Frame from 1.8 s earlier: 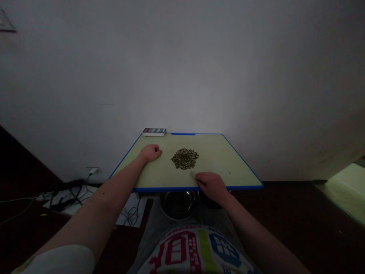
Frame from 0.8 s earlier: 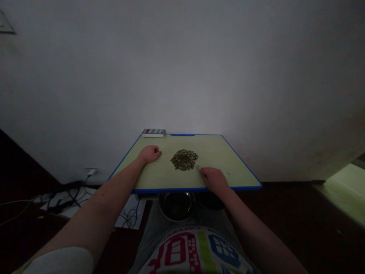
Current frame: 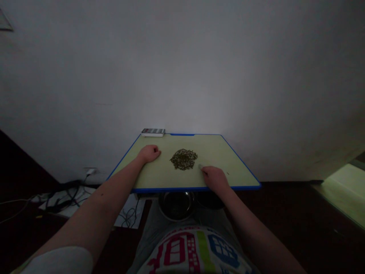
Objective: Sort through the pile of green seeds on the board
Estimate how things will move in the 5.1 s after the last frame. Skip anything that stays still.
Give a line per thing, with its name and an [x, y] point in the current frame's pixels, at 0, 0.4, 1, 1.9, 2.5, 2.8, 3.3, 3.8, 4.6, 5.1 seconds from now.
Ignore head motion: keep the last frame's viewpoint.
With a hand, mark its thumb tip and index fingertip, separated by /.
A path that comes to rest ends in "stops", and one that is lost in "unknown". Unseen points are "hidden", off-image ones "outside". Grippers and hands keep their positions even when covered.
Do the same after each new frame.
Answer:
small metal spoon: [201, 167] [196, 167] [197, 166] [197, 163] [199, 164] [197, 163] [204, 162] [201, 160] [202, 149] [203, 153]
right hand: [203, 171]/[202, 173] [200, 172]/[198, 172] [200, 171]/[199, 172] [200, 168]/[198, 170] [202, 169]/[200, 169] [200, 167]/[198, 168] [206, 168]/[205, 169] [203, 164]/[201, 166] [207, 149]/[203, 148] [209, 151]/[205, 151]

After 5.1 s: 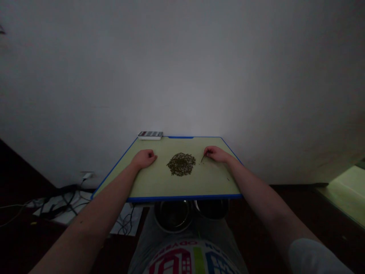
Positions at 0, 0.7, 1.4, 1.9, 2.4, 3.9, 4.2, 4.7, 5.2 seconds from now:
small metal spoon: [202, 158] [210, 156] [208, 156] [205, 159] [208, 159] [205, 159] [201, 157] [202, 160] [204, 159]

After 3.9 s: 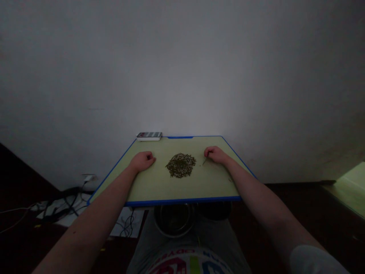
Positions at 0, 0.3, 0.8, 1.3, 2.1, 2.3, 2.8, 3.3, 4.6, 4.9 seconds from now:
small metal spoon: [205, 160] [201, 158] [203, 160] [204, 160] [209, 162] [214, 163] [218, 164] [209, 158] [200, 154] [202, 156]
right hand: [209, 156]/[206, 157] [207, 155]/[203, 156] [208, 156]/[204, 157] [208, 156]/[205, 157] [213, 158]/[209, 159] [216, 159]/[213, 160] [219, 158]/[218, 159] [216, 156]/[212, 155] [206, 155]/[202, 154] [207, 156]/[204, 155]

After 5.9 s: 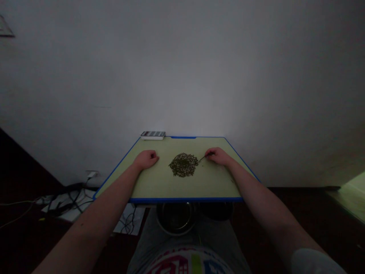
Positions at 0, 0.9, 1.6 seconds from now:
small metal spoon: [204, 158] [207, 148] [204, 161]
right hand: [207, 157]/[205, 157] [212, 153]/[208, 148] [213, 164]/[206, 161]

